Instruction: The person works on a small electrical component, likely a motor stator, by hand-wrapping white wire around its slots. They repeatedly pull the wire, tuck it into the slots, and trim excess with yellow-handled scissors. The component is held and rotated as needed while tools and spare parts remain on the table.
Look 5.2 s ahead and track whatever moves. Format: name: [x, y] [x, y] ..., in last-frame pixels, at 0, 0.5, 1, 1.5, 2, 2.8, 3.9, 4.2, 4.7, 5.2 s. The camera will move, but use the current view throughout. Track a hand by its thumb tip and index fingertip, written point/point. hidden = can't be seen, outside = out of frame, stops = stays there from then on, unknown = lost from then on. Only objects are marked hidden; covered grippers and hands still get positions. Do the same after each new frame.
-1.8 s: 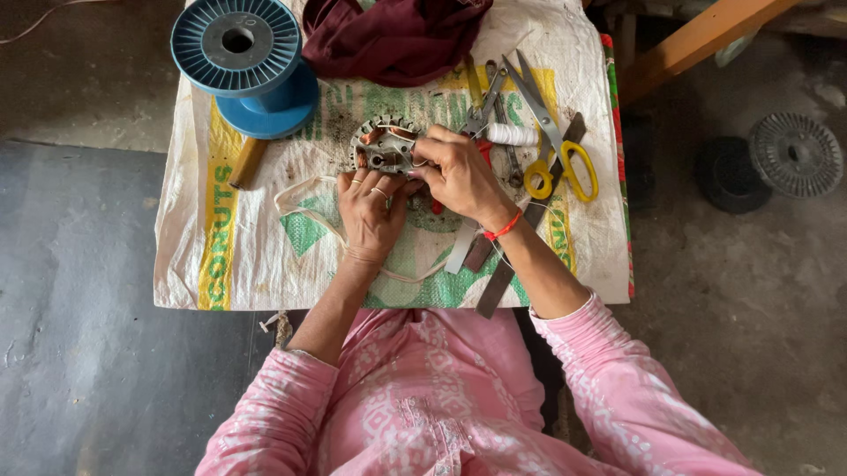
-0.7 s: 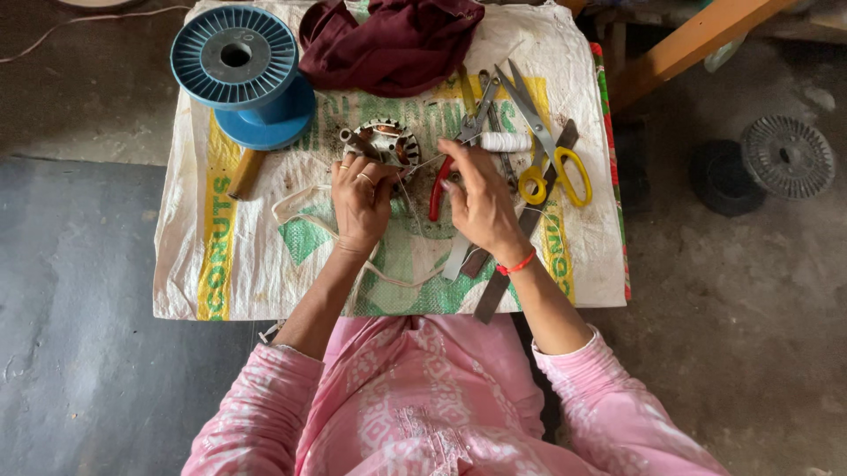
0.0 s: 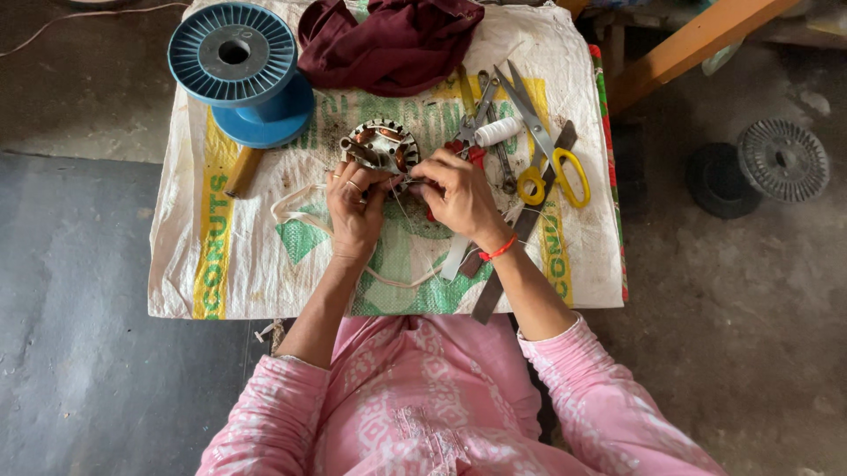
white binding thread with copper tip: [413, 182] [423, 185] [413, 193] [420, 181] [405, 183] [406, 200] [405, 193] [409, 198] [408, 188] [410, 200]
right hand: [417, 188]/[415, 174] [436, 200]/[442, 181] [417, 201]/[427, 202] [437, 175]/[434, 172] [414, 174]/[418, 179] [408, 214]/[416, 222] [415, 194]/[417, 192] [415, 202]/[416, 205] [419, 196]/[419, 196] [417, 203]/[415, 203]

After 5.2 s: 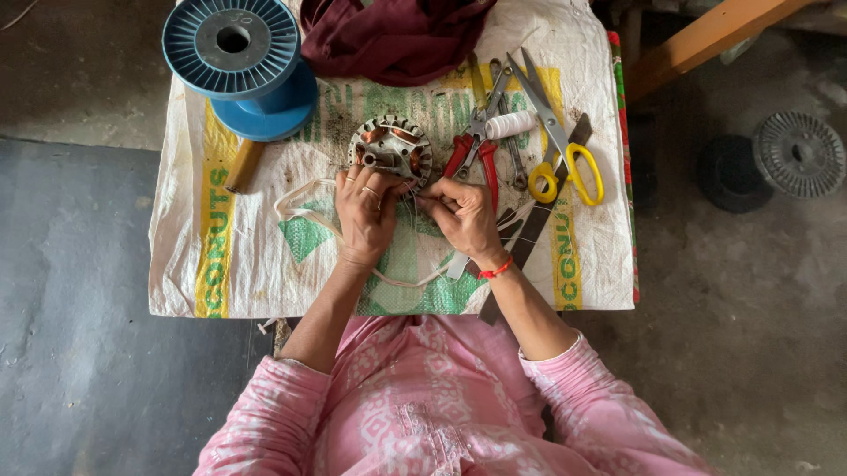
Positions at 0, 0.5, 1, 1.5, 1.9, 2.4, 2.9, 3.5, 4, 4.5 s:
left hand: [397, 183]/[399, 181] [392, 181]/[389, 179] stops
right hand: [422, 200]/[421, 201] [422, 195]/[426, 198] [424, 192]/[427, 197] [437, 179]/[442, 186] [427, 199]/[455, 217] [430, 190]/[435, 204] [419, 187]/[424, 169] [410, 189]/[422, 189] [418, 189]/[426, 193] [424, 189]/[441, 201]

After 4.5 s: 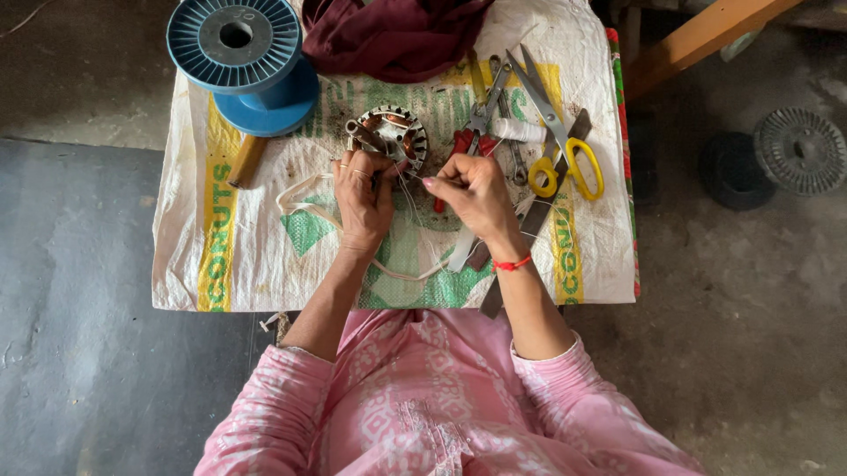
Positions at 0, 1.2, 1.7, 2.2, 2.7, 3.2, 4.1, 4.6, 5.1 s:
small white thread spool: [517, 131] [505, 150] [528, 112] [531, 61] stops
white binding thread with copper tip: [417, 177] [506, 217] [505, 229] [505, 229] [514, 207] [541, 194] [535, 201] [542, 192] [485, 226]
right hand: [424, 181]/[442, 192] [510, 108]/[518, 109] [522, 91]/[520, 83] [555, 58]/[557, 45] [522, 175]/[526, 162] [568, 195]/[566, 184] [580, 220]/[590, 235] [594, 170]/[601, 176] [449, 142]/[451, 138]

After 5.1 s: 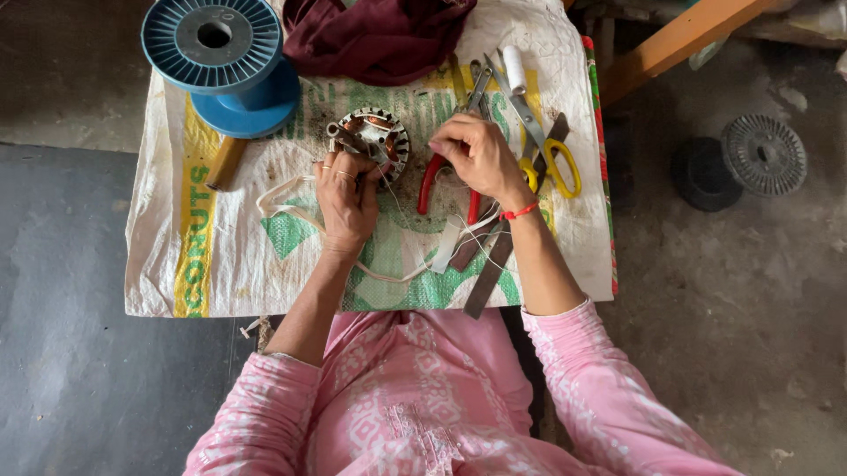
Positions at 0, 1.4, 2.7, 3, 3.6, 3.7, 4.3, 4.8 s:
white binding thread with copper tip: [470, 229] [429, 204] [408, 197] [403, 195] [399, 190] [395, 191] [397, 190] [396, 197]
right hand: [434, 146]/[436, 142] [437, 175]/[445, 182] [421, 180]/[427, 188] [415, 189]/[416, 188] [412, 185]/[414, 187] [406, 188]/[408, 187] [410, 184]/[416, 184] [402, 185]/[409, 138]

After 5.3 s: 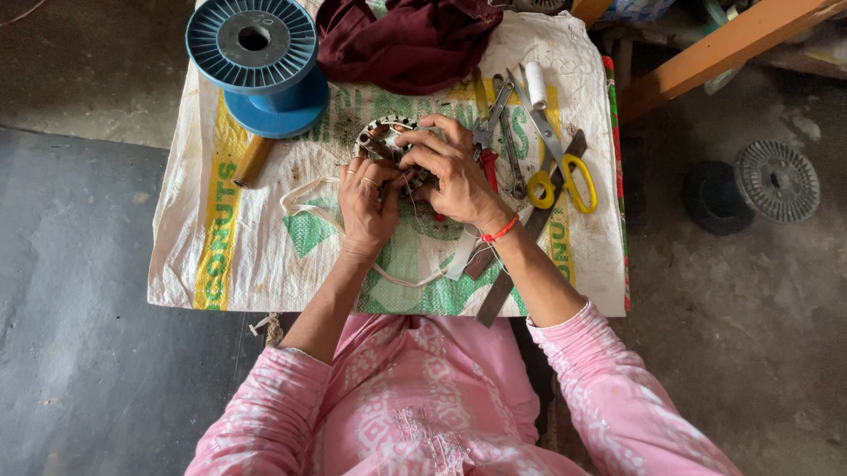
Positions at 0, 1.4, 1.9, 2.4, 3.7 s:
white binding thread with copper tip: [413, 200] [418, 192] [456, 139] [531, 163] [415, 193]
right hand: [427, 184]/[408, 169] [410, 148]/[421, 144] [548, 72]/[565, 75] [820, 126]/[813, 134] [421, 190]/[421, 188]

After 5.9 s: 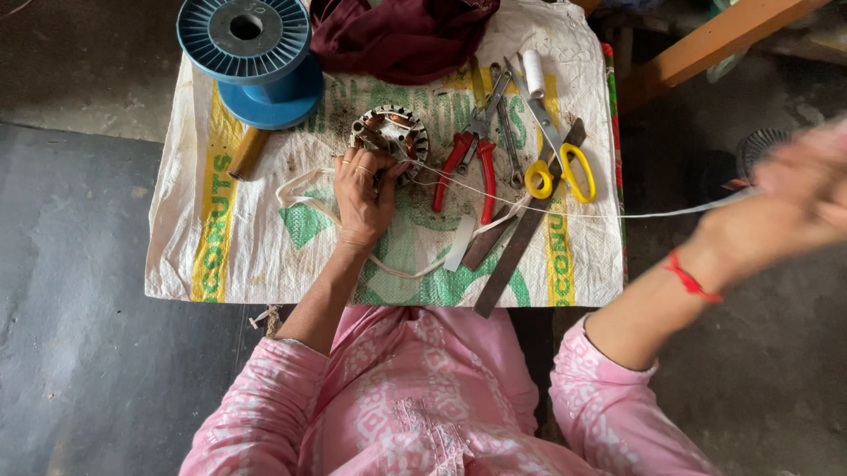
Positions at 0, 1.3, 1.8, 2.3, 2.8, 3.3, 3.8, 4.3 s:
white binding thread with copper tip: [569, 214] [541, 152] [430, 162] [418, 169] [424, 166] [459, 164] [431, 167] [412, 166]
right hand: [760, 111]/[736, 123] [640, 135]/[648, 137] [446, 170]/[460, 146] [427, 176]/[430, 177] [435, 173]/[446, 177] [487, 169]/[497, 172] [447, 169]/[454, 152] [417, 171]/[417, 167]

